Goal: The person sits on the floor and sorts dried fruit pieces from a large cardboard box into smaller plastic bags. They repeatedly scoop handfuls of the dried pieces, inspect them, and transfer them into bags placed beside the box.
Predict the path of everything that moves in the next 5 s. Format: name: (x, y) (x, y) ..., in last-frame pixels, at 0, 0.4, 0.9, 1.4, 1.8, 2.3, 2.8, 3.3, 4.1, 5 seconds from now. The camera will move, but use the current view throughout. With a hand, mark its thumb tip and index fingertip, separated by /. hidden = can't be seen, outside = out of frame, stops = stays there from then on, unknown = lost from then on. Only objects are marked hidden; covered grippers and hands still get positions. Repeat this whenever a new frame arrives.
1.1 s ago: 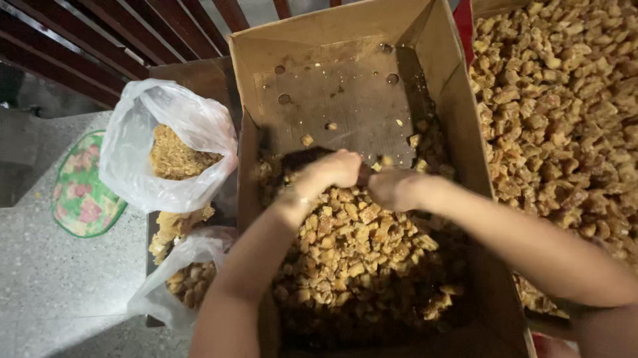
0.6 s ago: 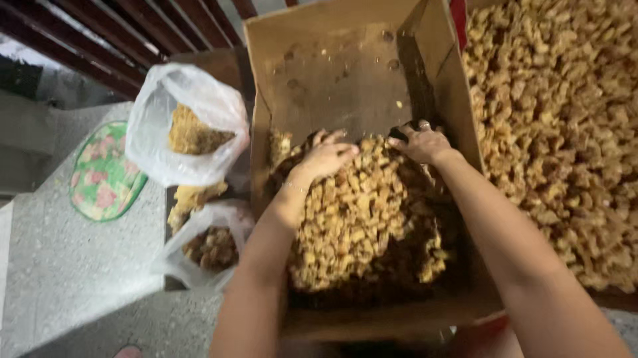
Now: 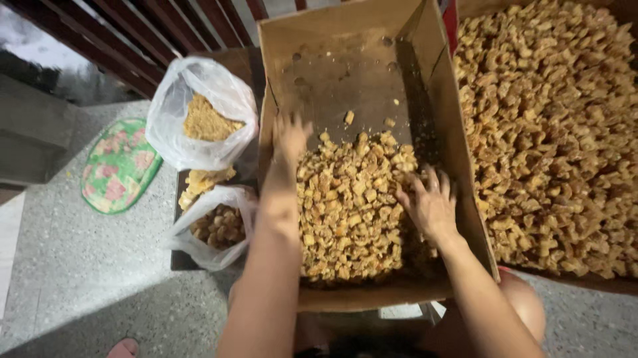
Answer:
pile of dried fruit pieces: (354, 207) (358, 207) (366, 204) (360, 214) (362, 212) (366, 232) stops
handful of dried fruit pieces: hidden hidden hidden hidden hidden (385, 193) (399, 201) (380, 196) (376, 193) (384, 198)
left hand: (311, 123)/(298, 108) (321, 184)/(324, 180) (398, 127)/(390, 111) (365, 204)/(354, 173) (355, 217)/(343, 192) (353, 176)/(359, 169) (387, 210)/(396, 191) (368, 193)/(361, 184) (363, 188)/(365, 189) (384, 193)/(377, 172)
right hand: (395, 196)/(407, 173) (401, 192)/(412, 172) (416, 177)/(424, 159) (410, 181)/(419, 165) (384, 209)/(389, 186) (411, 168)/(386, 163) (430, 172)/(384, 165) (387, 180)/(375, 175) (381, 180)/(369, 183) (419, 170)/(377, 168)

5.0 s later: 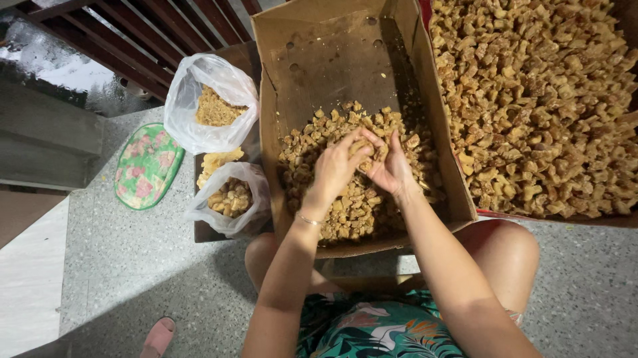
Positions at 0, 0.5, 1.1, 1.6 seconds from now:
handful of dried fruit pieces: (368, 155) (366, 154) (353, 152) (374, 159)
left hand: (365, 149)/(359, 132) (364, 152)/(364, 146) (346, 138)/(351, 142) (376, 132)/(376, 130)
right hand: (399, 127)/(360, 129) (385, 131)/(358, 137) (364, 148)/(354, 142) (398, 131)/(368, 128)

